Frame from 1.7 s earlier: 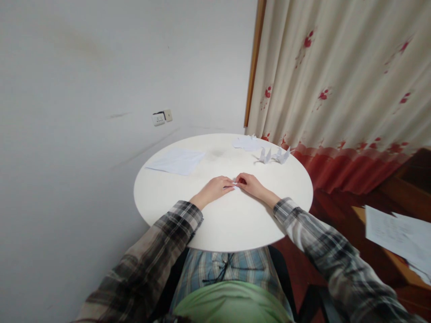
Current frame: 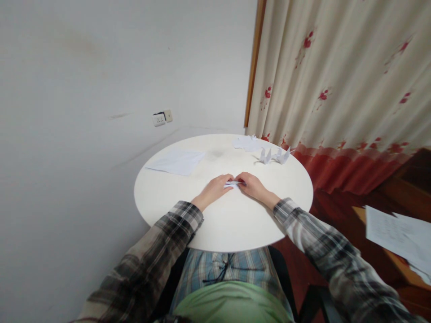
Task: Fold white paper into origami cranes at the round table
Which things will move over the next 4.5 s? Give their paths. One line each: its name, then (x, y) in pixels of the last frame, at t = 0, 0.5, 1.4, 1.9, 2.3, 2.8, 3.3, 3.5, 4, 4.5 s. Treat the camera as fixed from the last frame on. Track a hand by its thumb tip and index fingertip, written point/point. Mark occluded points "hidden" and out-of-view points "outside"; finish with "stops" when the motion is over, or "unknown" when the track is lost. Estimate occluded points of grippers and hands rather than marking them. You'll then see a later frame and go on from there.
partly folded white origami paper: (233, 184) (233, 184) (228, 185) (230, 192) (232, 192) (233, 185) (233, 183) (233, 180) (230, 175) (231, 179)
left hand: (232, 188)/(235, 182) (233, 186)/(234, 186) (234, 186)/(235, 186) (231, 184)/(232, 188) (232, 187)/(234, 186) (230, 185)/(230, 173) (233, 181)/(223, 163) (231, 178)/(221, 163) (233, 171)/(233, 170) (235, 175)/(235, 176)
right hand: (241, 185)/(236, 182) (238, 186)/(236, 186) (236, 187)/(233, 186) (232, 187)/(234, 188) (234, 187)/(229, 185) (235, 185)/(236, 173) (235, 183)/(235, 169) (235, 178)/(237, 169) (231, 173)/(235, 174) (231, 172)/(231, 173)

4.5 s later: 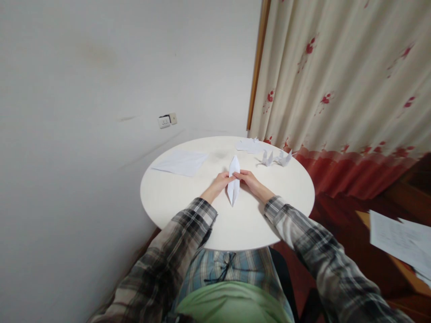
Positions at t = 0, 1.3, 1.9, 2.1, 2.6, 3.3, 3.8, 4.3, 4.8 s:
partly folded white origami paper: (234, 180) (232, 178) (233, 177) (232, 177) (228, 174) (227, 171) (226, 170) (220, 167) (221, 167)
left hand: (238, 176)/(238, 177) (236, 174)/(236, 174) (236, 172)/(234, 173) (235, 172)/(233, 172) (232, 170)/(230, 171) (234, 172)/(231, 172) (233, 171)/(230, 170) (229, 168)/(226, 169) (229, 168)/(226, 169)

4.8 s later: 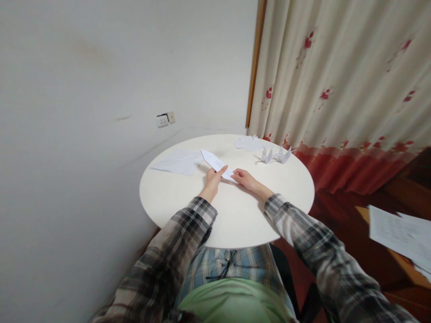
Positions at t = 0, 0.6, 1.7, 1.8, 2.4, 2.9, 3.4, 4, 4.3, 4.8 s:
partly folded white origami paper: (220, 166) (226, 169) (235, 178) (236, 178) (237, 181) (237, 185) (237, 185) (232, 177) stops
left hand: (228, 167)/(225, 168) (234, 170)/(231, 170) (242, 184)/(242, 180) (243, 186)/(244, 182) (243, 188)/(245, 183) (244, 191)/(246, 188) (244, 192)/(247, 188) (240, 178)/(241, 175) stops
right hand: (231, 176)/(234, 178) (229, 178)/(233, 184) (231, 176)/(232, 176) (231, 178)/(230, 178) (234, 173)/(228, 170) (239, 168)/(234, 165) (244, 162)/(236, 166) (239, 164)/(229, 172) (241, 163)/(230, 170) (239, 175)/(235, 169)

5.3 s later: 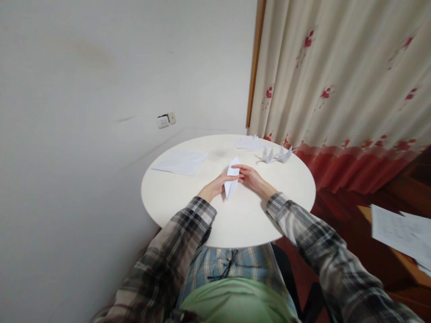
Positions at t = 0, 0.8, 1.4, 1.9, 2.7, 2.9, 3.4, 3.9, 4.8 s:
left hand: (240, 179)/(242, 177) (241, 182)/(243, 181) (242, 183)/(246, 182) (244, 183)/(246, 183) (243, 185)/(246, 185) (243, 185)/(246, 185) (244, 187)/(246, 187) (243, 182)/(246, 180) (241, 177)/(242, 175)
right hand: (238, 174)/(233, 168) (235, 179)/(230, 173) (234, 177)/(232, 174) (237, 176)/(233, 175) (239, 171)/(241, 175) (239, 171)/(242, 175) (241, 169)/(240, 169) (245, 161)/(243, 170) (237, 170)/(239, 169)

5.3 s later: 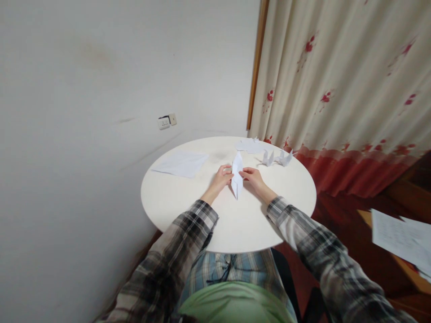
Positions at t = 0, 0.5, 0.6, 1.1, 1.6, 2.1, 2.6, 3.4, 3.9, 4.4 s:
partly folded white origami paper: (237, 175) (235, 176) (236, 176) (237, 176) (236, 176) (236, 176) (234, 175) (232, 176) (235, 163) (233, 159)

